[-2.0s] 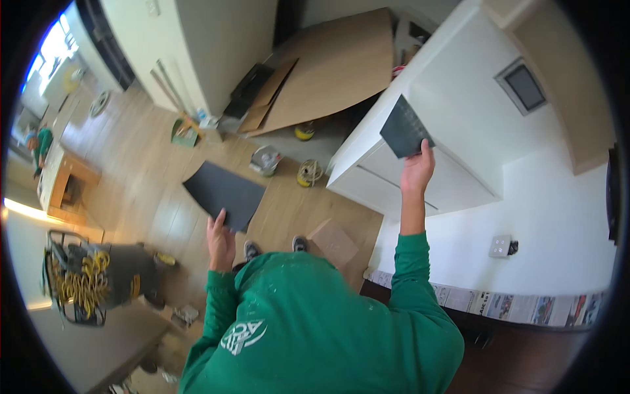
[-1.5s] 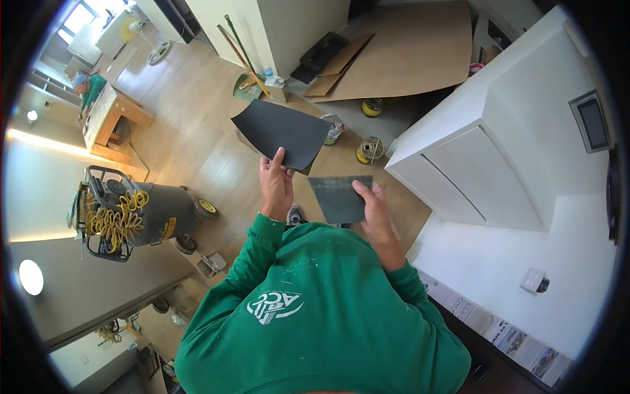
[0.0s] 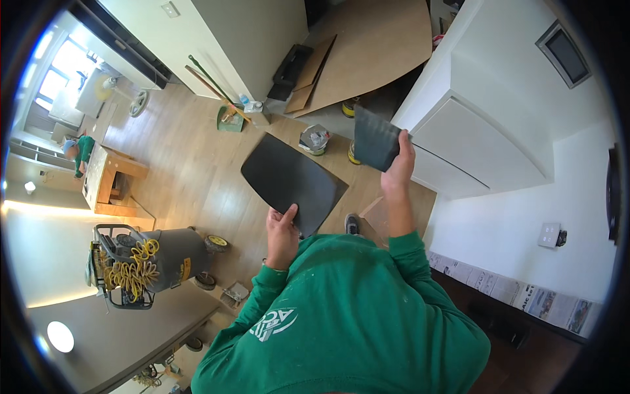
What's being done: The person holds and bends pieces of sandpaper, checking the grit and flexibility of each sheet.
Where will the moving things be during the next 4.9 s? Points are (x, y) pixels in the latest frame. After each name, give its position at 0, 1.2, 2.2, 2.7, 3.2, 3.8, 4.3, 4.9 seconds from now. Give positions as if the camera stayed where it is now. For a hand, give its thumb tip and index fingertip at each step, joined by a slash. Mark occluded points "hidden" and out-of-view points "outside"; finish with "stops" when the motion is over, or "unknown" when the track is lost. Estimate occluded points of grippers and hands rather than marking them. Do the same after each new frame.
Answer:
dark metal scraper blade: (375, 139) (342, 150) (357, 185) (353, 157) (358, 165) (313, 187) (331, 143) (371, 146)
black sandpaper sheet with brown backing: (292, 182) (288, 165) (304, 176) (321, 182) (308, 196) (291, 214) (224, 220) (205, 249)
black sandpaper half sheet: hidden hidden hidden hidden hidden (313, 195) (322, 150) (365, 149)
left hand: (292, 205)/(290, 198) (294, 184)/(289, 179) (302, 197)/(296, 194) (313, 205)/(308, 197) (313, 203)/(308, 198) (293, 205)/(291, 212) (219, 214)/(221, 217) unknown
right hand: (401, 132)/(386, 133) (367, 149)/(360, 149) (365, 156)/(361, 156) (369, 152)/(362, 153) (381, 168)/(372, 169) (322, 183)/(321, 184) (333, 151)/(338, 158) (368, 155)/(372, 157)

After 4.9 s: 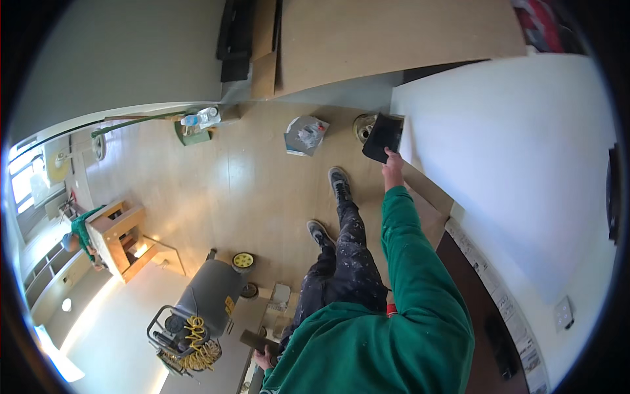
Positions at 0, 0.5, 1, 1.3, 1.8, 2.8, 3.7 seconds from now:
black sandpaper sheet with brown backing: (251, 344) (251, 363) (251, 323) (230, 299) (326, 349) (425, 385) (416, 392)
right hand: (385, 144)/(391, 143) (374, 140)/(378, 141) (365, 165)/(370, 163) (327, 232)/(322, 228) (331, 355)/(334, 337) (443, 383)/(438, 385) outside/(445, 387)

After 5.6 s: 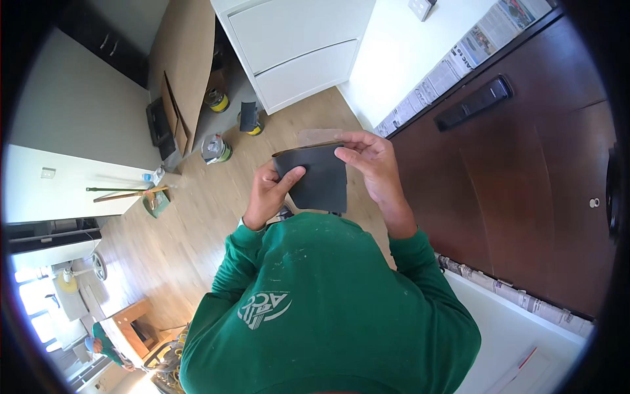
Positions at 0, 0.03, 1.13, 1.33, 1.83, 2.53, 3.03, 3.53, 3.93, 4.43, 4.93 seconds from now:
black sandpaper sheet with brown backing: (314, 177) (314, 177) (309, 171) (299, 161) (307, 154) (303, 154) (314, 161) (315, 165) (308, 158) (302, 150) (312, 145)
left hand: (302, 169)/(305, 163) (301, 169)/(305, 163) (294, 158)/(298, 155) (285, 148)/(289, 145) (294, 156)/(299, 149) (294, 158)/(299, 148) (304, 167)/(309, 157) (304, 166)/(307, 163) (287, 153)/(293, 165) (278, 145)/(285, 160) (289, 164)/(297, 165)
right hand: (339, 151)/(338, 134) (339, 152)/(338, 136) (332, 154)/(330, 144) (330, 166)/(328, 158) (336, 155)/(335, 150) (334, 158)/(333, 151) (342, 141)/(341, 141) (341, 143)/(342, 145) (332, 154)/(332, 152) (328, 164)/(331, 165) (335, 161)/(339, 163)

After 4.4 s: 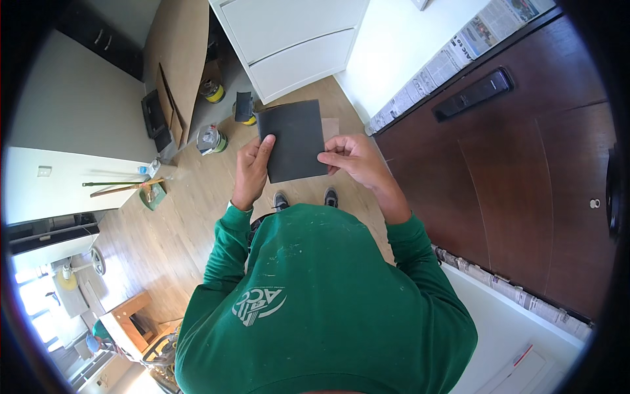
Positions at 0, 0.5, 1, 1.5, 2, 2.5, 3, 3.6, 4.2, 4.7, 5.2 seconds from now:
dark metal scraper blade: (244, 109) (244, 109) (244, 109) (244, 109) (244, 109) (254, 119) (254, 113) (247, 128) (168, 203) (165, 208) (150, 184)
black sandpaper sheet with brown backing: (293, 141) (304, 136) (261, 165) (218, 182) (217, 148) (239, 211) (242, 196) (211, 204) (176, 268) (169, 251) (155, 227)
left hand: (269, 136)/(276, 151) (280, 155)/(288, 157) (239, 158)/(245, 165) (207, 160)/(209, 166) (208, 129)/(206, 142) (229, 205)/(239, 213) (230, 196)/(238, 204) (192, 204)/(203, 210) (159, 274)/(170, 273) (150, 243)/(157, 253) (126, 242)/(142, 222)
right hand: (320, 155)/(323, 156) (328, 151)/(332, 153) (283, 178)/(288, 179) (221, 149)/(226, 142) (212, 128)/(214, 131) (257, 114)/(264, 114) (254, 107)/(258, 105) (247, 117)/(249, 116) (166, 180)/(161, 185) (146, 209)/(138, 208) (150, 206)/(145, 203)

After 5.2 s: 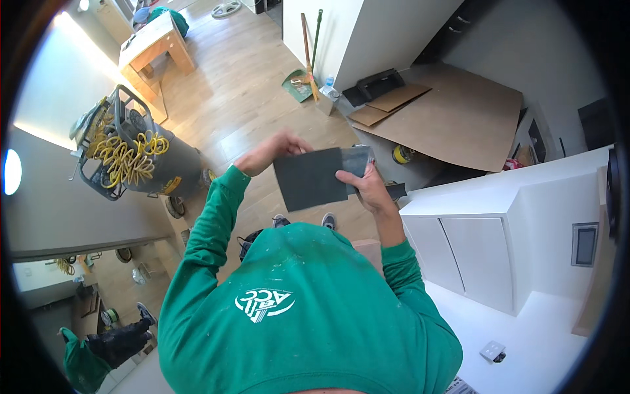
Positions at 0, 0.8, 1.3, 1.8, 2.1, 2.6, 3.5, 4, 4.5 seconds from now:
dark metal scraper blade: (355, 165) (351, 174) (358, 177) (356, 170) (368, 159) (325, 191) (388, 195) (392, 191) (392, 191)
black sandpaper sheet with brown backing: (310, 178) (316, 153) (321, 162) (325, 176) (327, 185) (307, 167) (322, 188) (322, 171) (287, 162)
left hand: (291, 134)/(312, 152) (309, 156)/(315, 149) (314, 165)/(320, 169) (320, 177)/(327, 185) (321, 184)/(327, 188) (300, 168)/(306, 174) (325, 183)/(311, 191) (325, 169)/(310, 176) (287, 154)/(275, 171)
right hand: (337, 176)/(336, 161) (372, 159)/(365, 176) (379, 160)/(369, 175) (379, 160)/(370, 175) (400, 157)/(385, 164) (351, 179)/(340, 182) (399, 196)/(397, 202) (381, 209)/(379, 218) (342, 215)/(326, 214)

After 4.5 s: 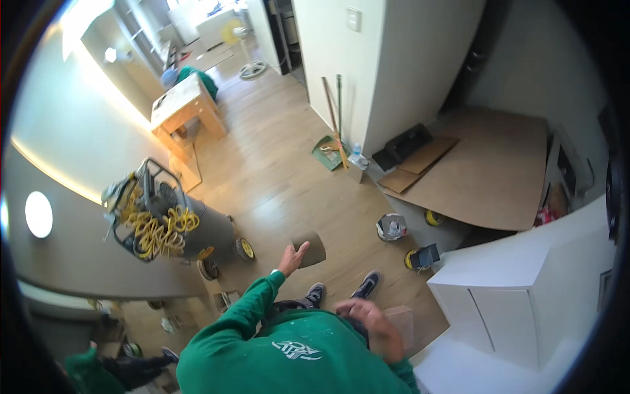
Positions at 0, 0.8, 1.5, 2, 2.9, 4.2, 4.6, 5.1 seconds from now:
black sandpaper sheet with brown backing: (309, 250) (409, 363) (436, 384) (451, 374) (458, 387) (455, 388) (449, 392) (448, 389)
left hand: (309, 243)/(297, 258) (416, 359)/(414, 353) (448, 375)/(439, 378) (448, 381)/(448, 374) (456, 392)/(462, 385) (454, 389)/(460, 384) (451, 393)/(456, 390) (456, 386)/(456, 384)
right hand: (355, 313)/(342, 309) outside (439, 391)/(443, 389) (458, 384)/(464, 377) outside/(465, 392) outside/(464, 392) (461, 392)/(461, 388) (461, 390)/(458, 388)

